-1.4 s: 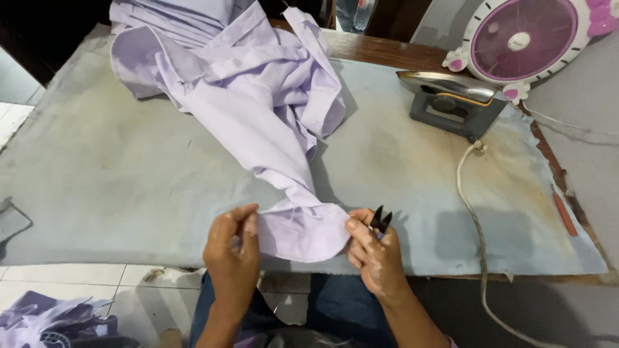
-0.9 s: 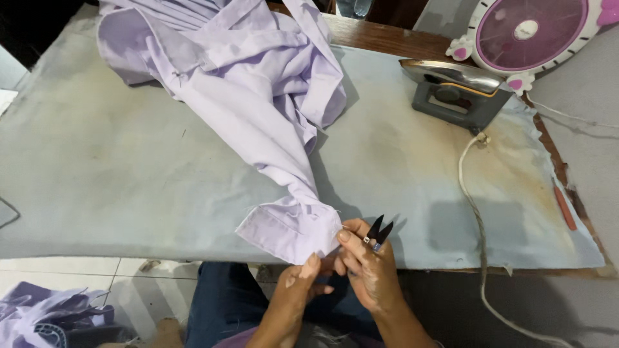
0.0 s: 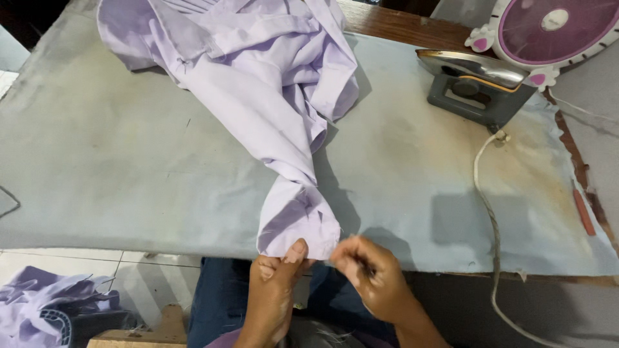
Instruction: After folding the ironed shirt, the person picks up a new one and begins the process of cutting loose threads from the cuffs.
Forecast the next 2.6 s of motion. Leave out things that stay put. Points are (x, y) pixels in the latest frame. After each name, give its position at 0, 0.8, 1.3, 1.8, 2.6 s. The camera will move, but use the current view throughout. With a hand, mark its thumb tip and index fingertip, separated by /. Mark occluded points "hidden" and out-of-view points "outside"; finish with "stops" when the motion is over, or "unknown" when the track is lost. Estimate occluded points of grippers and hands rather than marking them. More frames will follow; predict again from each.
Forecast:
black thread snips: (362, 263) (354, 241) (355, 246) (351, 253) (351, 251)
left hand: (304, 248)/(280, 288) (301, 249)/(312, 264) (299, 249)/(310, 256) (301, 249)/(311, 261) (307, 254)/(321, 255)
right hand: (343, 264)/(337, 270) (346, 246)/(347, 234) (347, 251)/(347, 238) (343, 259)/(344, 247) (334, 250)/(335, 251)

